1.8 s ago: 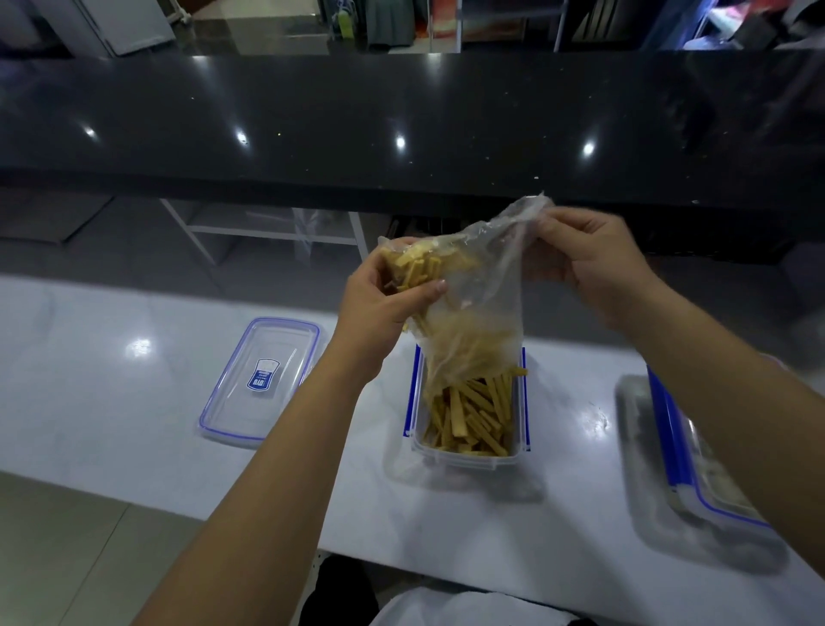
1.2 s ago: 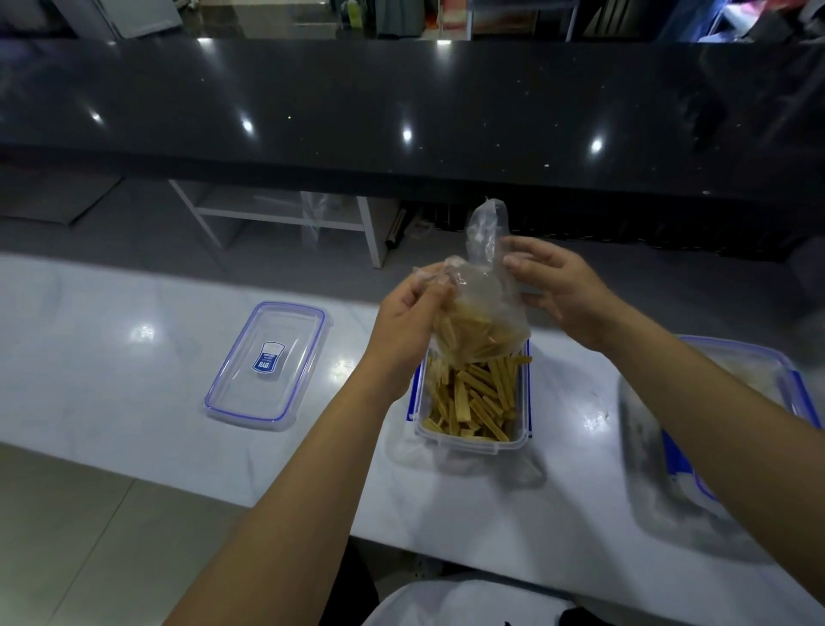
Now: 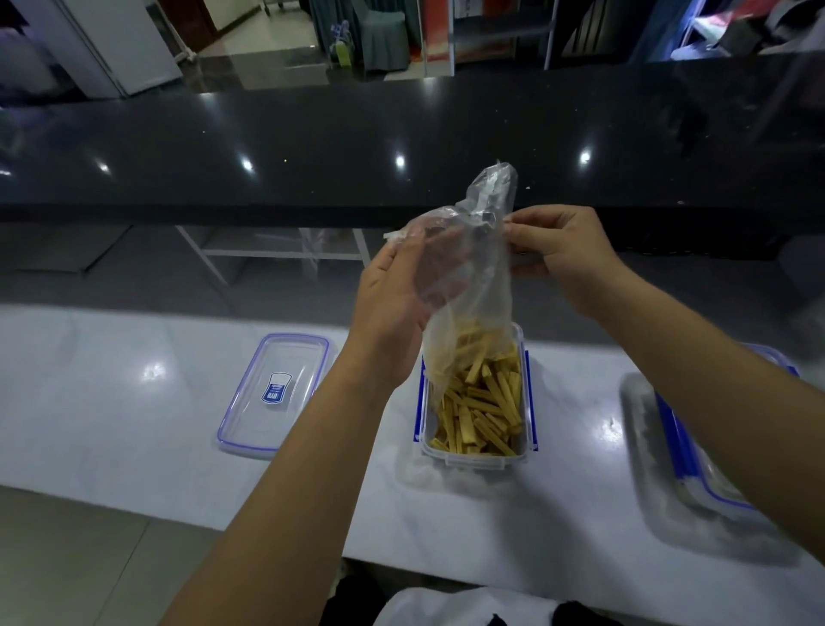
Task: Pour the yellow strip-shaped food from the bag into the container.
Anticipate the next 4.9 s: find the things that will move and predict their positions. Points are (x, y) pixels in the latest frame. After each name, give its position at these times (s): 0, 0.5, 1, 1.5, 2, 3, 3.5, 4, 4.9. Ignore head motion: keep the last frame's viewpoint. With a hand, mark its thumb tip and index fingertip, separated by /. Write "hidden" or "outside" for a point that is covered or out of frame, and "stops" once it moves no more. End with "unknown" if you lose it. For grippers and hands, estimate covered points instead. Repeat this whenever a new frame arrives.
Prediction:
clear plastic bag: (468, 274) (467, 255) (462, 234) (474, 204) (478, 214) outside outside outside outside
left hand: (422, 233)/(452, 226) (420, 206)/(450, 202) (411, 187)/(442, 180) (409, 168)/(443, 160) (462, 255)/(429, 196) outside outside outside outside/(419, 551)
right hand: (500, 227)/(492, 227) (498, 206)/(490, 206) (490, 186)/(481, 186) (520, 148)/(512, 146) (537, 169)/(532, 168) outside outside outside outside/(571, 530)

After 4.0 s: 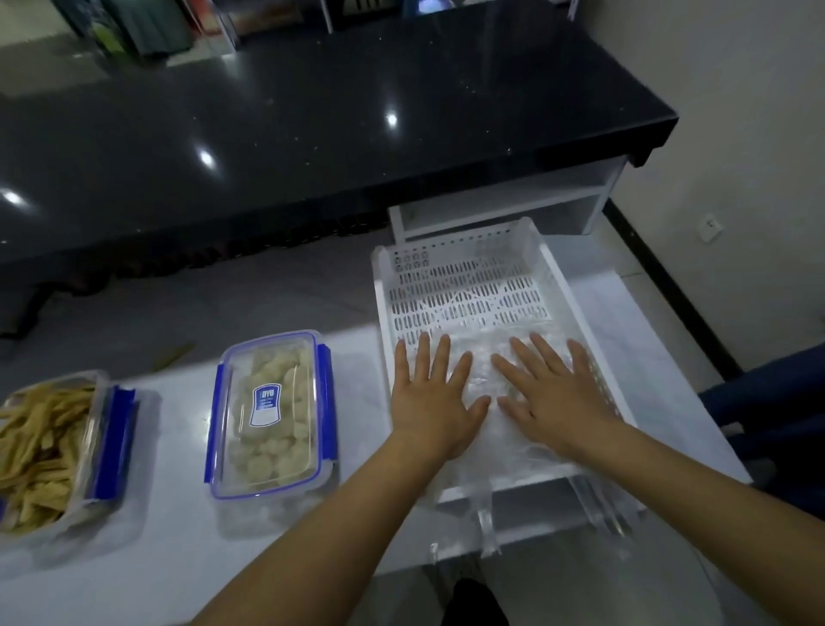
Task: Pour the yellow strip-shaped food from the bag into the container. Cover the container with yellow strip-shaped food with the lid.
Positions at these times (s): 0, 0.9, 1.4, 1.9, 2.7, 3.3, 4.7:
clear plastic bag: (503, 407) (331, 387) stops
small bunch of yellow strips: outside outside outside (2, 496) outside hidden hidden
left hand: (488, 393)/(466, 344) outside outside outside/(7, 490) outside outside outside
right hand: (499, 393)/(495, 349) outside outside/(40, 439) (161, 380)/(157, 353) (4, 517)/(22, 479) outside/(38, 482) outside

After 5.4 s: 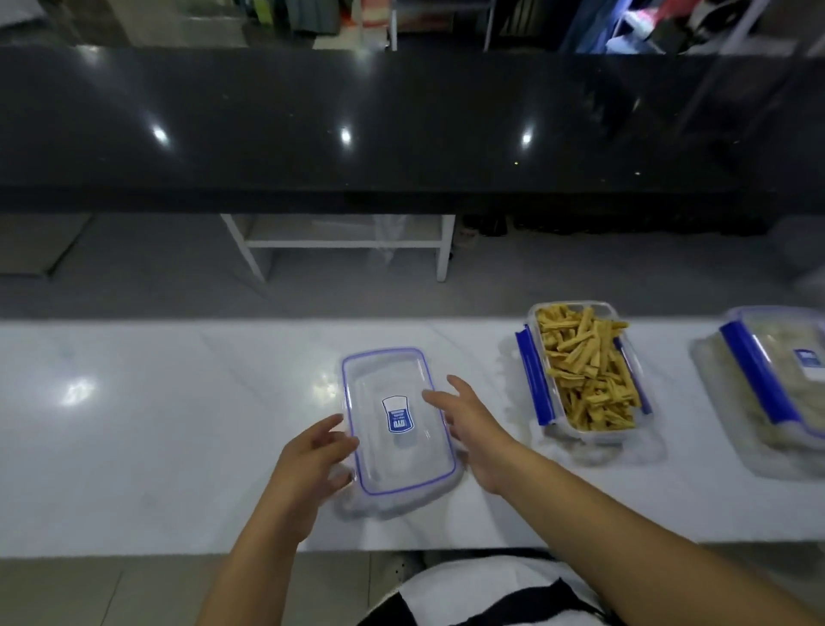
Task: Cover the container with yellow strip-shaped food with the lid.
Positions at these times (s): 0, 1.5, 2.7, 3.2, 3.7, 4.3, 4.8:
clear lid with blue rim: (398, 418) (614, 367) (678, 404) (651, 399) (623, 390) (609, 378) (621, 388)
left hand: (354, 442)/(347, 419) (552, 410)/(547, 392) (588, 396)/(565, 380) (584, 391)/(560, 377) (572, 393)/(553, 377) (578, 401)/(545, 360) (575, 398)/(547, 360)
right hand: (421, 391)/(444, 376) (603, 405)/(651, 325) (682, 437)/(690, 355) (646, 430)/(663, 357) (616, 421)/(636, 349) (597, 413)/(626, 345) (623, 424)/(633, 357)

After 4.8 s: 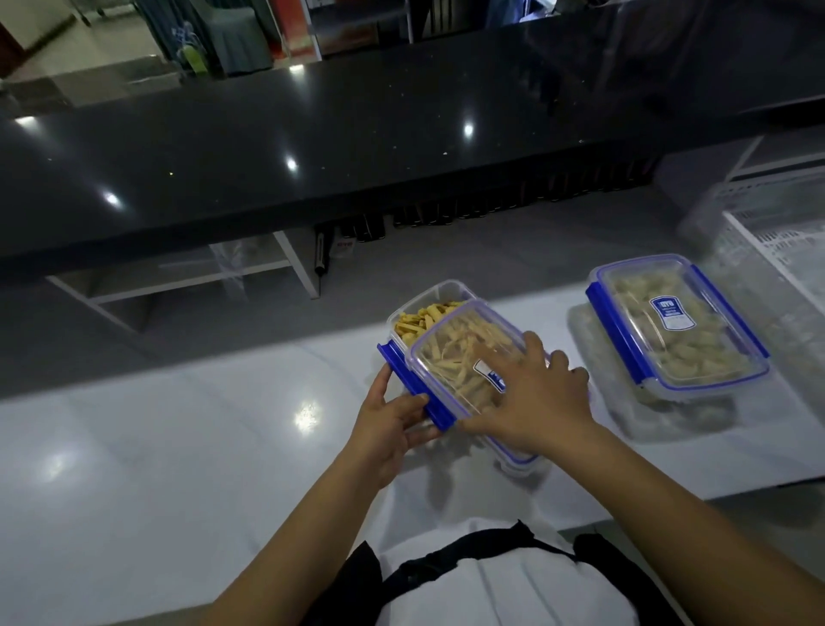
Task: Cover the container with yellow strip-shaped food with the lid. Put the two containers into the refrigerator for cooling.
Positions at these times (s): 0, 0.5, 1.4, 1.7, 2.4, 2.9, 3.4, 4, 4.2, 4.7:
yellow food strips: (454, 354) (454, 354) (445, 364) (445, 363) (444, 383) (446, 384) (443, 381) (430, 388) (410, 393) (549, 549)
clear container with blue latches: (451, 359) (450, 359) (445, 367) (446, 366) (446, 386) (448, 387) (444, 384) (432, 391) (413, 394) (549, 552)
clear lid with blue rim: (486, 377) (466, 347) (449, 355) (450, 354) (444, 378) (447, 378) (444, 374) (435, 380) (416, 385) (563, 536)
left hand: (428, 398)/(405, 361) (428, 400)/(406, 361) (420, 381)/(396, 344) (422, 379)/(398, 343) (405, 398)/(388, 356) (407, 394)/(388, 353) (421, 427)/(392, 371) (405, 428)/(385, 376) (377, 431)/(366, 371) (472, 541)/(495, 446)
right hand: (454, 420)/(484, 343) (428, 376)/(467, 313) (455, 393)/(461, 340) (464, 389)/(462, 338) (488, 373)/(493, 361) (484, 376)/(488, 351) (485, 413)/(500, 364) (475, 418)/(491, 379) (450, 438)/(473, 395) outside

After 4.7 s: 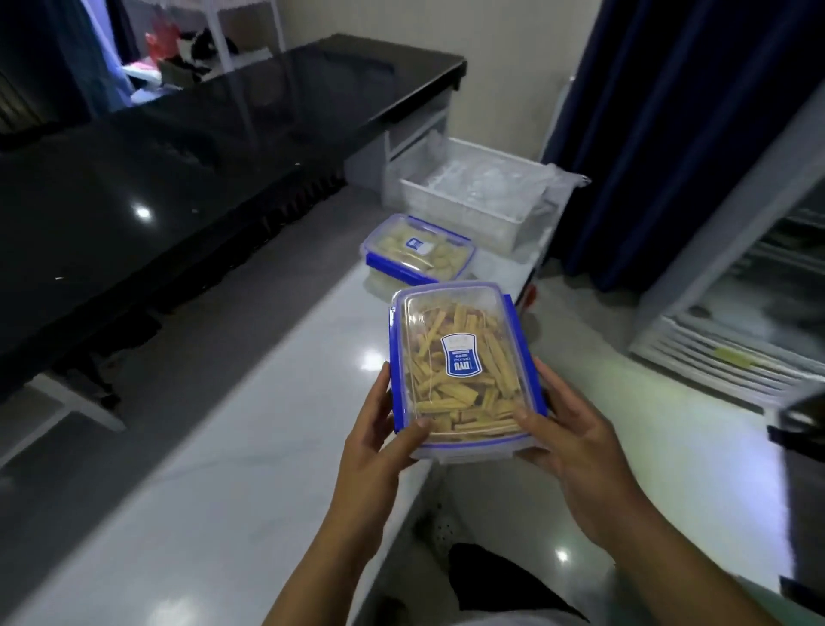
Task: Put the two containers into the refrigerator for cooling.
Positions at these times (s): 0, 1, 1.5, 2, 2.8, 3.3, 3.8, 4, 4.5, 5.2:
yellow food strips: (462, 370) (821, 323) outside outside outside outside outside outside outside outside
clear container with blue latches: (463, 374) outside outside outside outside outside outside outside outside outside
clear lid with blue rim: (462, 360) outside outside outside outside outside outside outside outside outside
glass refrigerator door: (761, 271) (761, 271) (761, 271) outside outside outside outside outside outside outside
left hand: (429, 409)/(395, 361) outside/(802, 277) outside outside/(800, 156) (823, 168)/(818, 153) outside outside outside outside outside
right hand: (520, 411)/(529, 353) outside outside outside outside outside outside outside outside outside

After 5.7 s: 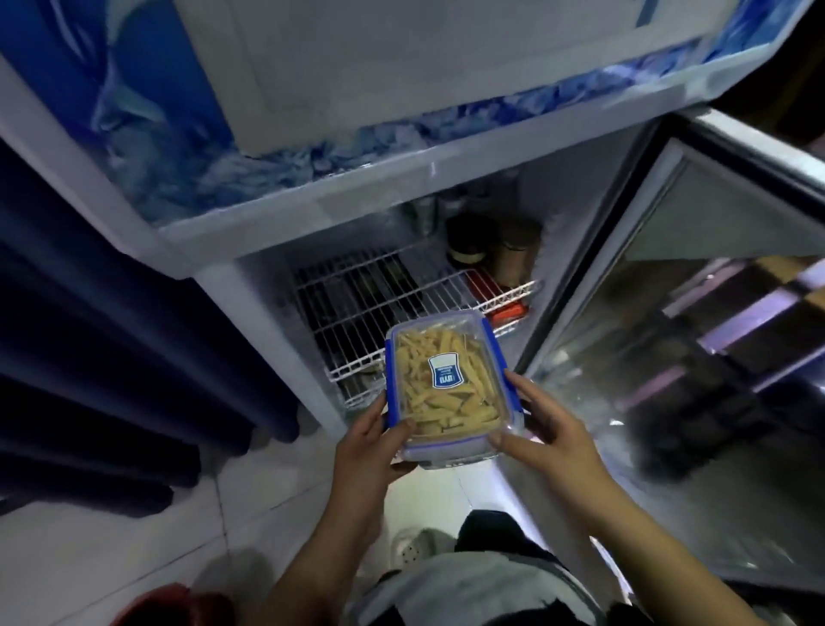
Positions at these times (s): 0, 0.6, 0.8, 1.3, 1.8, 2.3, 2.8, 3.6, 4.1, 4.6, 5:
yellow food strips: (446, 382) (448, 312) (441, 299) (433, 281) (430, 280) (430, 280) hidden hidden hidden hidden hidden
clear container with blue latches: (449, 388) (451, 317) (444, 303) (435, 284) (432, 284) (432, 284) hidden hidden hidden hidden hidden
clear lid with blue rim: (446, 374) (444, 298) (437, 287) (431, 272) (427, 273) (427, 273) hidden hidden hidden hidden hidden
left hand: (411, 423)/(395, 390) (452, 334)/(431, 316) (449, 322)/(427, 312) (440, 317)/(431, 304) (459, 360)/(430, 311) (436, 490)/(368, 459) outside unknown
right hand: (493, 440)/(502, 376) (489, 330)/(486, 295) (485, 332)/(476, 298) (483, 329)/(470, 290) (486, 347)/(476, 294) (434, 458)/(411, 398) outside unknown

